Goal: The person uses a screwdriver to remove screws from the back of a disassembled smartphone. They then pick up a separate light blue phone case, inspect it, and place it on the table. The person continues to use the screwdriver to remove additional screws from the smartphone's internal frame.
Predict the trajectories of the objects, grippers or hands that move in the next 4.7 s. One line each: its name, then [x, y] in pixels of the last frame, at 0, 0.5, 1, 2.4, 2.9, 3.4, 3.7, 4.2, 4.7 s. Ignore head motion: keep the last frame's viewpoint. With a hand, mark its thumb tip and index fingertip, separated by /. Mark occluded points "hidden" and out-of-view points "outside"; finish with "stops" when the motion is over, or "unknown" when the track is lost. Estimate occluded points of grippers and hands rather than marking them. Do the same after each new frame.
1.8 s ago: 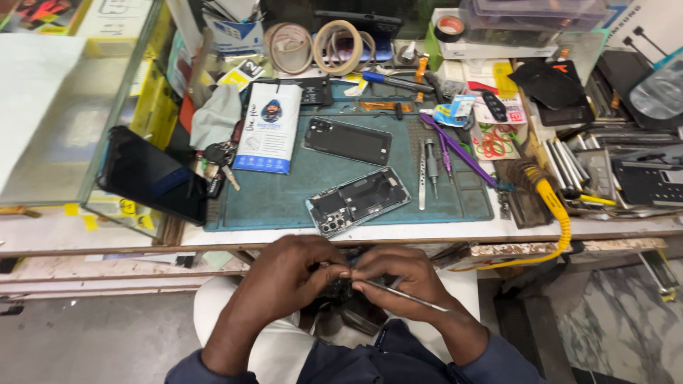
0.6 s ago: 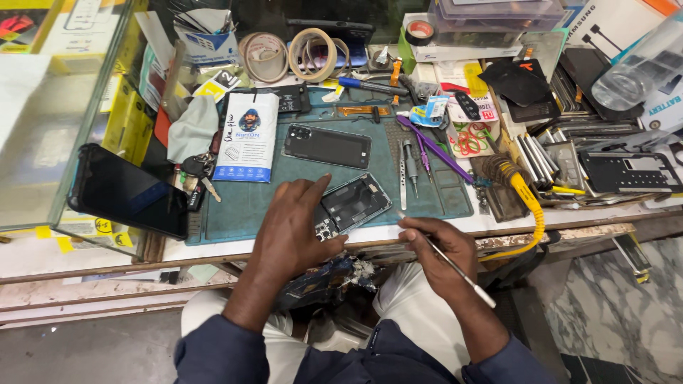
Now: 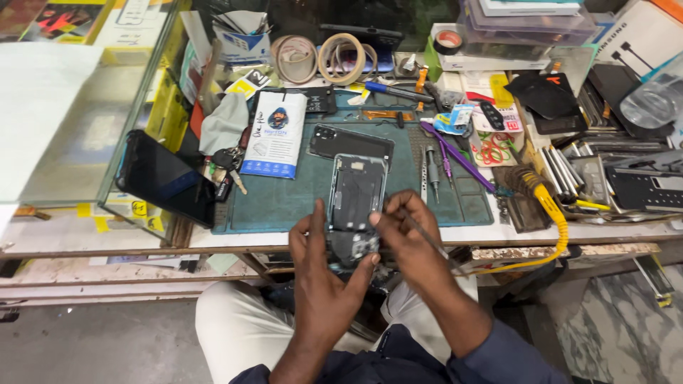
thin metal pry tool: [431, 241] [402, 189] [394, 213] [421, 205] [413, 174] [421, 184] [405, 191] stops
left hand: [373, 258]/[316, 200] [353, 262]/[328, 214] [355, 242]/[314, 169] [339, 198]/[321, 178] [355, 198]/[321, 193] [356, 195]/[319, 195] [354, 194]/[318, 195] stops
right hand: [372, 217]/[388, 211] [356, 198]/[361, 193] [363, 192]/[362, 183] [386, 201]/[381, 177] [375, 184]/[370, 172] [373, 190]/[372, 180] [366, 193]/[364, 180] [364, 197]/[362, 184] [360, 198]/[360, 187]

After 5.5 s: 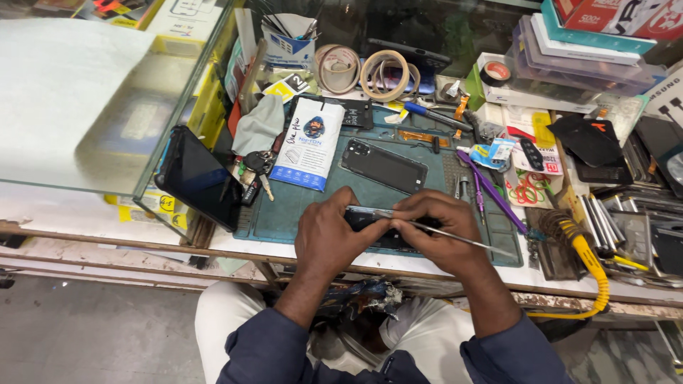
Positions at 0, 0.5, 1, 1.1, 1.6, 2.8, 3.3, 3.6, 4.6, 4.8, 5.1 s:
thin metal pry tool: [446, 234] [448, 236] [450, 235] [461, 236] [472, 237] [425, 246] [484, 236] [488, 242] [483, 252] [496, 249] [499, 251]
right hand: [397, 226]/[402, 219] [396, 228]/[403, 222] [397, 226]/[403, 222] [399, 223]/[407, 222] [411, 226]/[418, 224] [387, 214]/[395, 206] [437, 199]/[440, 201] [449, 222]/[451, 210] [436, 243]/[440, 238] [443, 238]/[450, 236] [442, 238]/[449, 233]

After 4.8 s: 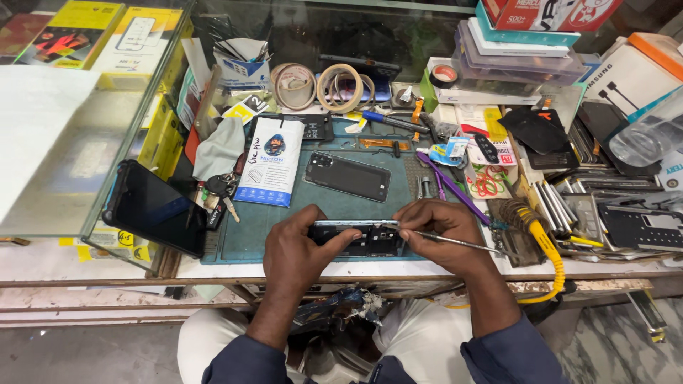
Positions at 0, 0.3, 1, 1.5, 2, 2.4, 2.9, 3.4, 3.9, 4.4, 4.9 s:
thin metal pry tool: [452, 241] [456, 243] [447, 240] [454, 239] [459, 236] [458, 238] [462, 239] [457, 237] [469, 240] [440, 237] [432, 235]
right hand: [404, 237]/[409, 233] [403, 237]/[408, 231] [399, 236]/[403, 233] [399, 234]/[406, 232] [400, 232]/[407, 230] [397, 232]/[404, 230] [403, 234]/[410, 231] [403, 234]/[408, 231] [409, 234]/[417, 231] [383, 236]/[387, 229] [380, 233]/[384, 228]

